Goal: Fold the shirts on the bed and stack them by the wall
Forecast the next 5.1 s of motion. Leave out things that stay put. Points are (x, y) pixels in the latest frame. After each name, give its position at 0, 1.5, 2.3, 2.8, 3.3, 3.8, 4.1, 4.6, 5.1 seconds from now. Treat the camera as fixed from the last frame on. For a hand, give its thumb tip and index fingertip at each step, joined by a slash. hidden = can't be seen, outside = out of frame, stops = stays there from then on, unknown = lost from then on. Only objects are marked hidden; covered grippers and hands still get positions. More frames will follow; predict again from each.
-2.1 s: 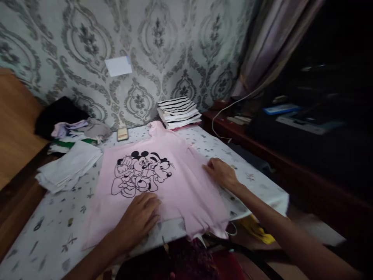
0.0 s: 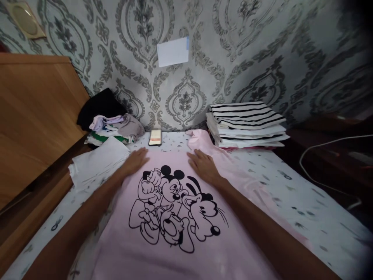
pink cartoon-print T-shirt: (184, 206) (183, 232) (184, 229) (186, 229) (191, 229) (189, 222) (190, 224) (186, 210) (183, 204)
left hand: (150, 157)/(150, 151) (95, 224)/(99, 216) (96, 249)/(100, 233) (96, 267)/(91, 256) (157, 239)/(158, 204) (130, 197)/(126, 181) (155, 194)/(151, 173) (144, 165)/(142, 156) (147, 153)/(147, 151)
right hand: (190, 159)/(188, 154) outside outside outside outside outside/(152, 260) (183, 206)/(179, 190) (218, 156)/(213, 155) (199, 137)/(200, 133)

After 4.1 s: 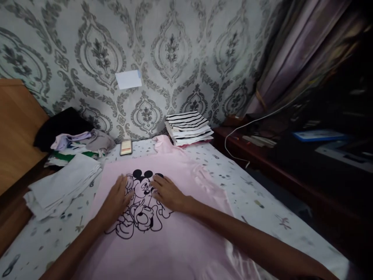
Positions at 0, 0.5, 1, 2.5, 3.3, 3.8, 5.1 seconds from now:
pink cartoon-print T-shirt: (160, 208) (158, 201) (157, 199) (164, 216) (163, 215) (168, 222) (162, 228)
left hand: (130, 194)/(125, 178) (117, 173)/(115, 167) (119, 163)/(119, 161) (110, 189)/(111, 188) (116, 182)/(115, 183) (176, 196)/(178, 185) (116, 184)/(113, 175)
right hand: (152, 195)/(149, 185) (175, 153)/(173, 153) (162, 141)/(163, 139) (202, 166)/(205, 175) (198, 163)/(196, 161) (198, 157)/(192, 154) (183, 170)/(181, 164)

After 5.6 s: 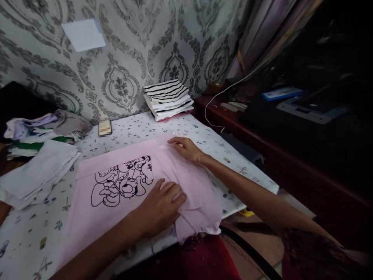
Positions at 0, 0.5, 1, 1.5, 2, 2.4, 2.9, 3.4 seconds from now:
pink cartoon-print T-shirt: (146, 187) (155, 192) (157, 190) (156, 187) (156, 188) (156, 188) (155, 187) (151, 191)
left hand: (180, 209)/(191, 200) (158, 165)/(155, 169) (143, 155)/(142, 151) (134, 155)/(132, 152) (129, 154)/(129, 151) (127, 153)/(126, 150) (144, 158)/(140, 147) (154, 170)/(150, 155)
right hand: (172, 145)/(167, 143) (177, 140)/(172, 147) (176, 150)/(170, 142) (174, 144)/(168, 140) (172, 142)/(168, 139) (172, 142)/(167, 139) (160, 162)/(156, 150) (165, 162)/(161, 151)

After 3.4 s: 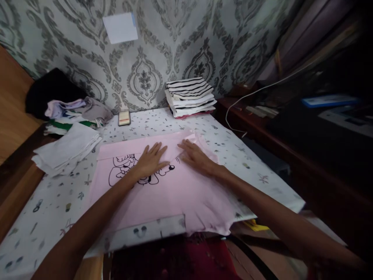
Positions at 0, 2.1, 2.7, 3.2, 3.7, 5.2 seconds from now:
pink cartoon-print T-shirt: (163, 183) (153, 164) (155, 160) (156, 160) (158, 160) (154, 164)
right hand: (181, 158)/(178, 147) (213, 163)/(214, 164) (211, 162)/(216, 165) (213, 161)/(215, 159) (217, 164)/(213, 166) (167, 153)/(160, 148)

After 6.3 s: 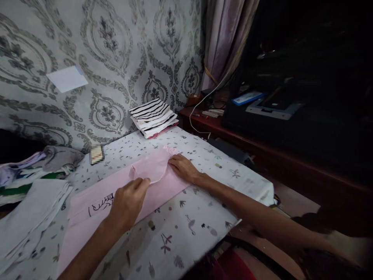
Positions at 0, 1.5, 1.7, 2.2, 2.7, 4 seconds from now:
pink cartoon-print T-shirt: (131, 187) (136, 192) (137, 192) (133, 192) (133, 194) (133, 196)
left hand: (142, 187)/(151, 186) (123, 189)/(123, 190) (121, 187)/(123, 187) (147, 197)/(148, 185) (155, 205)/(155, 189) (157, 177)/(155, 166)
right hand: (171, 164)/(167, 165) (171, 164)/(171, 167) (171, 164)/(170, 167) (173, 158)/(171, 162) (158, 179)/(152, 169) (165, 182)/(162, 168)

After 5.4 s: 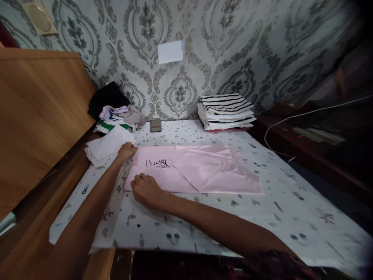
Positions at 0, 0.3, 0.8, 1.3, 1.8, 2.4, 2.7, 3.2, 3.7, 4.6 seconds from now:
pink cartoon-print T-shirt: (189, 169) (187, 169) (207, 167) (210, 170) (207, 170) (208, 171) (205, 171) (204, 170) (206, 172) (208, 171)
left hand: (137, 149)/(134, 150) (139, 152)/(135, 150) (175, 132)/(171, 128) (197, 138)/(193, 142) (196, 145)/(197, 144) (198, 141)/(197, 143) (199, 141)/(197, 143) (199, 142)/(197, 144) (189, 148)/(193, 151) (199, 178)/(198, 178)
right hand: (135, 187)/(133, 187) (138, 183)/(134, 182) (186, 175)/(186, 171) (210, 175)/(208, 175) (211, 176)/(205, 164) (206, 164)/(215, 175) (210, 170)/(203, 161) (209, 157)/(205, 157) (208, 159)/(205, 160) (204, 159)/(206, 164)

